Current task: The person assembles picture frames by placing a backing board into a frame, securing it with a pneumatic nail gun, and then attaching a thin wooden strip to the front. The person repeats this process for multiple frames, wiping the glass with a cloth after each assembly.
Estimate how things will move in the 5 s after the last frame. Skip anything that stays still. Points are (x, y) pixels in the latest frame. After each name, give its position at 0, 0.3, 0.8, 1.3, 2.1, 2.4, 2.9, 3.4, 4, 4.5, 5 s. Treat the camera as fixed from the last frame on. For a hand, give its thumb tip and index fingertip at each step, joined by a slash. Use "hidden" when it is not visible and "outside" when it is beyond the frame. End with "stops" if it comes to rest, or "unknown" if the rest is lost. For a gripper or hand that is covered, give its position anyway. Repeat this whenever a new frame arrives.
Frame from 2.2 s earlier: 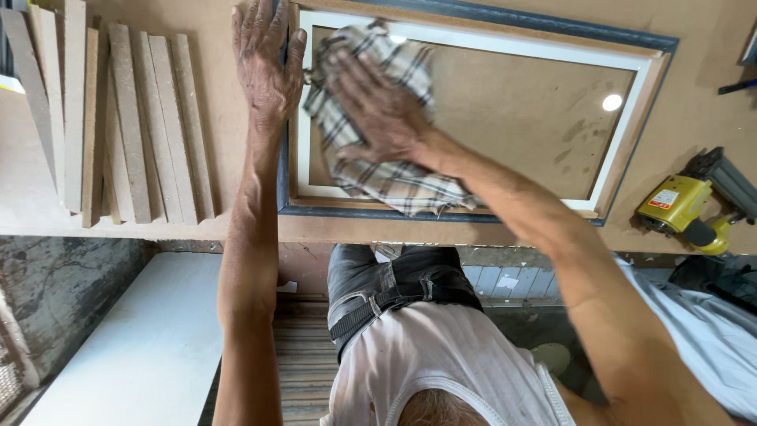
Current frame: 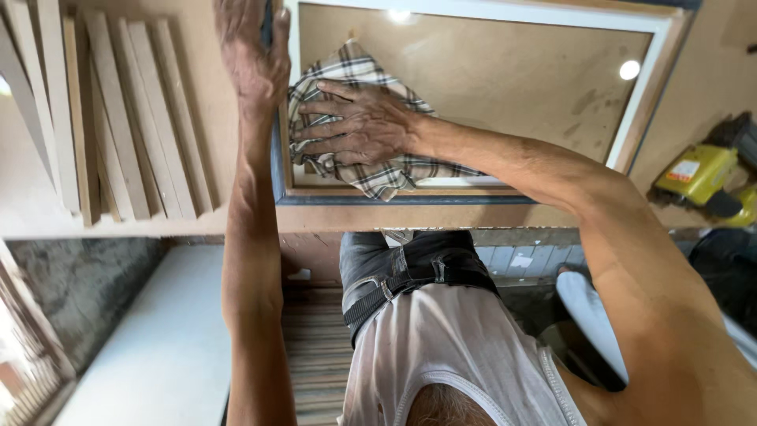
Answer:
plaid cloth: (361, 124) (518, 114) (533, 153) (520, 77) outside outside stops
glazed picture frame with gold front and blue-grey back: hidden (438, 102) (423, 97) (411, 93) (424, 71) (450, 47) (444, 77) outside (480, 51) (511, 97) (484, 98)
right hand: (342, 165)/(303, 127) (462, 81)/(507, 22) (518, 154)/(576, 147) (457, 92)/(519, 31) (717, 85)/(727, 95) (753, 60)/(726, 45) (638, 140)/(666, 118) outside (728, 103)/outside outside/(754, 90) (747, 35)/outside

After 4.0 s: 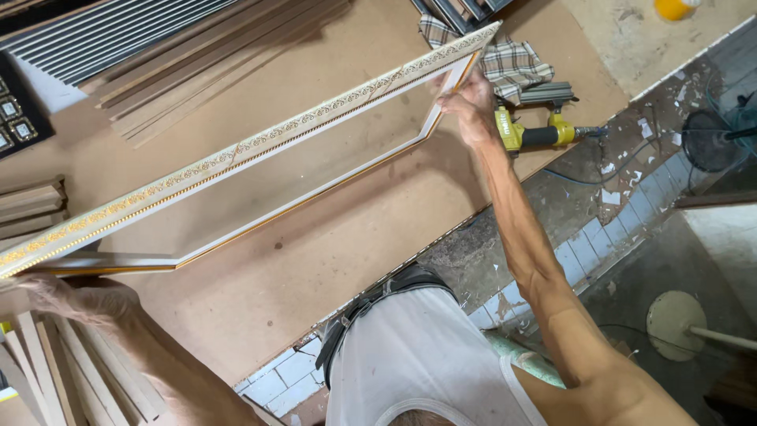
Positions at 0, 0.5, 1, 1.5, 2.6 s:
glazed picture frame with gold front and blue-grey back: (272, 183) (298, 192) (308, 200) stops
black panel with gold calligraphy: hidden hidden outside outside (237, 77)
left hand: outside (42, 337)/(109, 262) (154, 245)/(138, 235) outside (12, 143)/outside
right hand: (442, 101)/(445, 68) (506, 69)/(444, 88) (416, 72)/(415, 50) outside (378, 0)/(359, 0)

